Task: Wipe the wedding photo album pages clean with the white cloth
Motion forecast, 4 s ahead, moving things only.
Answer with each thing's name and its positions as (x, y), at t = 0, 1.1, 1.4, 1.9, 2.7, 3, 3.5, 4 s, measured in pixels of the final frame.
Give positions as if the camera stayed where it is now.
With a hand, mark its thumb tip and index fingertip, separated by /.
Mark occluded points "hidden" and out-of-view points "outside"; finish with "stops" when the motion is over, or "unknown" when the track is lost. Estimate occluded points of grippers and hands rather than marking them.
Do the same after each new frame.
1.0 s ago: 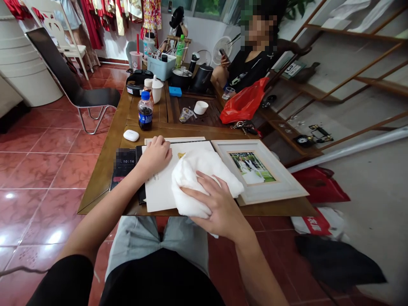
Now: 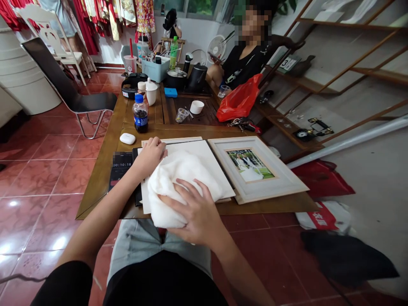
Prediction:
white cloth: (180, 184) (204, 158) (206, 165) (210, 169) (214, 177) (202, 177) (171, 183) (213, 184)
right hand: (161, 228)/(157, 197) (186, 164)/(189, 148) (191, 175)/(191, 158) (196, 179)/(196, 162) (202, 192)/(201, 172) (184, 195)/(180, 175) (156, 227)/(147, 195) (202, 203)/(198, 180)

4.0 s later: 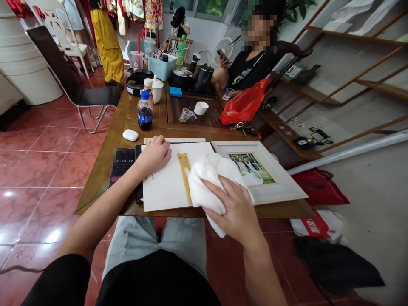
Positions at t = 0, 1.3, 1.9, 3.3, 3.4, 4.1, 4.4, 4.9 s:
white cloth: (215, 185) (207, 168) (199, 172) (219, 190) (224, 191) (166, 186) (192, 186) (216, 183)
right hand: (202, 203)/(200, 181) (193, 176)/(191, 160) (183, 194)/(178, 173) (211, 210)/(206, 188) (217, 203)/(213, 185) (141, 236)/(137, 199) (172, 221)/(170, 189) (199, 200)/(197, 179)

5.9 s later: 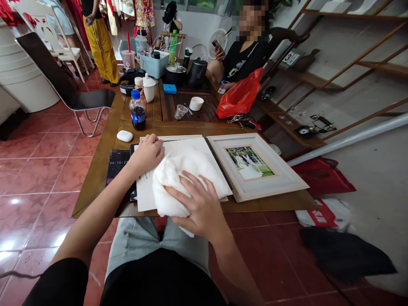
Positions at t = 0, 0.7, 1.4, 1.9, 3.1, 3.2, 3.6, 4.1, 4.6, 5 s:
white cloth: (186, 182) (207, 169) (204, 165) (202, 162) (198, 177) (194, 168) (188, 150) (199, 181) (189, 150) (194, 164)
right hand: (165, 218)/(162, 187) (192, 181)/(191, 163) (193, 180)/(192, 161) (190, 173)/(187, 155) (180, 198)/(174, 176) (176, 184)/(172, 165) (168, 164)/(166, 147) (184, 206)/(176, 181) (171, 162)/(169, 144) (178, 184)/(174, 163)

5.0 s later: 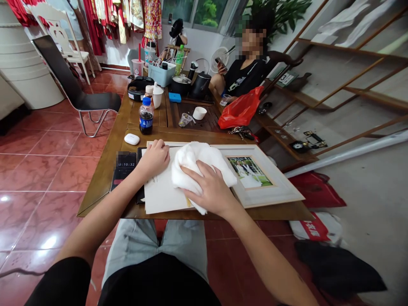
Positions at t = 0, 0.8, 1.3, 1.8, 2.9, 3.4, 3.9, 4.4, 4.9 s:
white cloth: (200, 170) (194, 155) (203, 180) (197, 186) (185, 183) (180, 188) (178, 190) (195, 190) (216, 190)
right hand: (183, 188)/(180, 168) (177, 168)/(175, 150) (187, 202)/(181, 180) (176, 220)/(172, 192) (159, 204)/(160, 178) (155, 224)/(153, 195) (152, 228)/(152, 198) (172, 221)/(172, 195) (201, 207)/(198, 189)

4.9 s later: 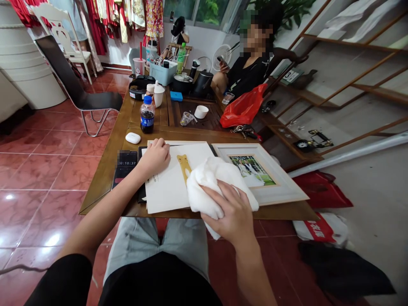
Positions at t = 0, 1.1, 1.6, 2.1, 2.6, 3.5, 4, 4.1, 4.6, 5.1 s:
white cloth: (217, 189) (174, 183) (203, 180) (216, 179) (203, 176) (217, 173) (204, 151) (203, 149) (195, 151) (209, 185)
right hand: (202, 206)/(200, 187) (148, 218)/(147, 190) (184, 194)/(183, 176) (200, 189)/(199, 173) (181, 194)/(178, 175) (204, 179)/(205, 166) (192, 155)/(191, 142) (190, 153)/(190, 140) (181, 157)/(177, 145) (192, 205)/(185, 184)

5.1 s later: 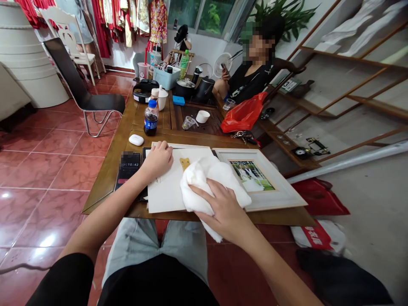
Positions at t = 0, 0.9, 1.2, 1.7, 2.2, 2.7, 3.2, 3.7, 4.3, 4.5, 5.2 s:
white cloth: (211, 188) (197, 157) (198, 165) (208, 190) (203, 162) (209, 165) (225, 196) (212, 171) (204, 161) (206, 169) (208, 176)
right hand: (193, 207)/(187, 187) (178, 165)/(175, 152) (180, 176)/(177, 161) (190, 214)/(183, 191) (186, 168)/(184, 152) (194, 170)/(193, 156) (211, 210)/(206, 190) (197, 178)/(196, 162) (188, 167)/(184, 154) (189, 178)/(185, 162) (190, 185)/(187, 167)

